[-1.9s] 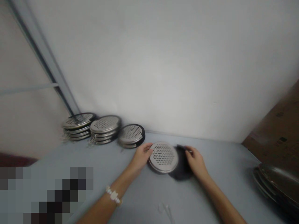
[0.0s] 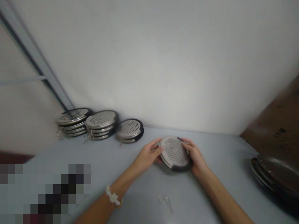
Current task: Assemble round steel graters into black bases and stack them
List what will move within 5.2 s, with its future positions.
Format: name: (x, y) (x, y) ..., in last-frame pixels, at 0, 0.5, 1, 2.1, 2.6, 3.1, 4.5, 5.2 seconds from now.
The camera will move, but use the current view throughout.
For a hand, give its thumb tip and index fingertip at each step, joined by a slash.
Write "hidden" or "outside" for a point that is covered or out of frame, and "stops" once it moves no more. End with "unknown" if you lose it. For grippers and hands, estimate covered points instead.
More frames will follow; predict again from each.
round black base: (182, 164) (169, 137) (168, 147) stops
small metal clip hook: (169, 204) (169, 204) (169, 204) (170, 159) stops
small metal key ring: (161, 200) (161, 200) (161, 200) (161, 200) (161, 200) (161, 200) (166, 156) (167, 155)
left hand: (166, 149)/(164, 139) (163, 147)/(161, 149) (175, 200)/(172, 193) (172, 160)/(171, 160) (168, 160)/(172, 161) (167, 159)/(170, 162) (167, 155)/(165, 155) (168, 155)/(167, 153)
right hand: (181, 143)/(181, 139) (190, 135)/(182, 137) (180, 145)/(177, 142) (175, 163)/(168, 160) (176, 161)/(170, 161) (175, 161)/(171, 163) (168, 156)/(174, 159) (169, 157)/(171, 154)

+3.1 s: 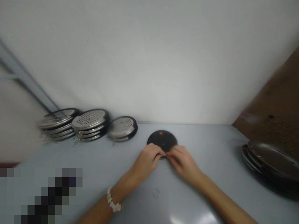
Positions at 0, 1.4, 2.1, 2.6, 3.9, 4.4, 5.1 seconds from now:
small metal key ring: (156, 194) (160, 151) (162, 150) (161, 151) hidden hidden hidden
left hand: (162, 154)/(165, 157) (161, 151)/(159, 150) (162, 151)/(160, 148) (162, 150)/(163, 148) (163, 152)/(165, 154) (166, 153)/(167, 155) (164, 156)/(166, 158)
right hand: (169, 156)/(165, 158) (161, 151)/(168, 154) (163, 152)/(164, 149) (161, 152)/(162, 152) (166, 150)/(164, 150) (167, 151)/(163, 155) (167, 152)/(163, 157)

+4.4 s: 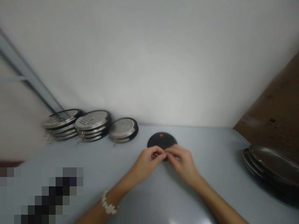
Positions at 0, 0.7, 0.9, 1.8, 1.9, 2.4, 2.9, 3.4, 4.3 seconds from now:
left hand: (166, 155)/(167, 157) (164, 158)/(166, 160) (164, 158)/(166, 159) (160, 157)/(162, 159) (159, 156)/(161, 158) (159, 154)/(161, 156) (164, 155)/(164, 160) (162, 154)/(166, 156) (162, 154)/(164, 156)
right hand: (167, 152)/(163, 156) (167, 154)/(163, 158) (167, 154)/(163, 158) (168, 151)/(165, 151) (167, 153)/(163, 153) (167, 153)/(164, 155) (165, 152)/(165, 154) (166, 152)/(166, 158) (167, 153)/(166, 157)

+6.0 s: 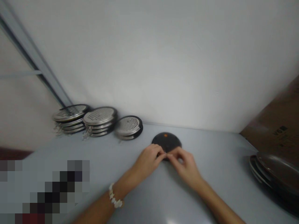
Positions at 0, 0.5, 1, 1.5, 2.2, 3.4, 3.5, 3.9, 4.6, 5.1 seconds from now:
round perforated steel grater: hidden hidden hidden hidden hidden hidden hidden (158, 140) (143, 125) (128, 125)
round black base: (167, 143) (167, 143) (167, 143) (167, 144) (166, 143) (165, 141) (166, 140) (165, 151) (152, 128) (138, 130)
left hand: (167, 155)/(165, 158) (170, 156)/(169, 152) (166, 156)/(170, 158) (166, 156)/(168, 160) (168, 154)/(170, 161) (172, 160)/(174, 149) (168, 154)/(173, 147) (152, 132)/(151, 131) (137, 131)/(137, 129) (127, 132)/(128, 135)
right hand: (169, 155)/(169, 160) (169, 155)/(172, 159) (174, 156)/(172, 159) (174, 156)/(172, 162) (177, 157)/(175, 161) (178, 152)/(174, 155) (174, 153)/(168, 156) (176, 144)/(175, 138) (179, 141)/(178, 140) (177, 144)/(175, 143)

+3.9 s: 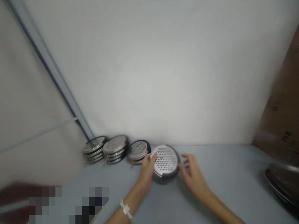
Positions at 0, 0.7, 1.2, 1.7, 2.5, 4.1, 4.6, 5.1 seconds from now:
round perforated steel grater: (165, 161) (151, 147) (138, 149) (139, 146) stops
round black base: (173, 171) (159, 149) (148, 152) (149, 147) stops
shiny steel dish with red underside: (286, 177) (286, 177) (286, 177) (286, 177) (294, 178) (222, 153) (173, 162) (170, 164)
round black base: hidden hidden hidden hidden (296, 200) (239, 168) (180, 174) (178, 178)
metal clip hook with ring: hidden hidden hidden hidden hidden (223, 161) (177, 169) (172, 171)
left hand: (158, 154)/(158, 153) (146, 155)/(146, 152) (139, 156)/(139, 159) (136, 164)/(138, 159) (144, 165)/(144, 163) (205, 144)/(201, 152) (165, 160)/(161, 171) (158, 160)/(158, 163)
right hand: (181, 163)/(180, 157) (184, 160)/(184, 159) (182, 163)/(182, 162) (223, 156)/(220, 153) outside (239, 159)/(237, 147) (185, 159)/(180, 152) (187, 158)/(183, 152)

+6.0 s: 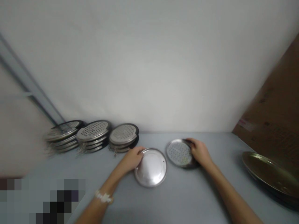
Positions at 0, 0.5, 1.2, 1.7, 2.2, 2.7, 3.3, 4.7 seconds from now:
shiny steel dish with red underside: (150, 167) (154, 169) (145, 154) (154, 170) (165, 191) (161, 182) stops
thin perforated steel disc: (180, 152) (179, 149) (181, 150) (181, 150) (187, 147) (166, 181) (161, 180) (160, 180)
round black base: (191, 162) (196, 152) hidden hidden (190, 162) stops
left hand: (142, 154)/(148, 152) (142, 158)/(145, 153) (136, 148)/(136, 142) (152, 149)/(155, 154) (159, 165)/(161, 170) (151, 162)/(152, 164) stops
right hand: (191, 144)/(185, 140) (177, 151)/(176, 142) (185, 146)/(184, 140) (187, 146)/(184, 140) (192, 142)/(191, 135) (172, 172)/(160, 164) (167, 169)/(156, 167) (158, 195)/(155, 170)

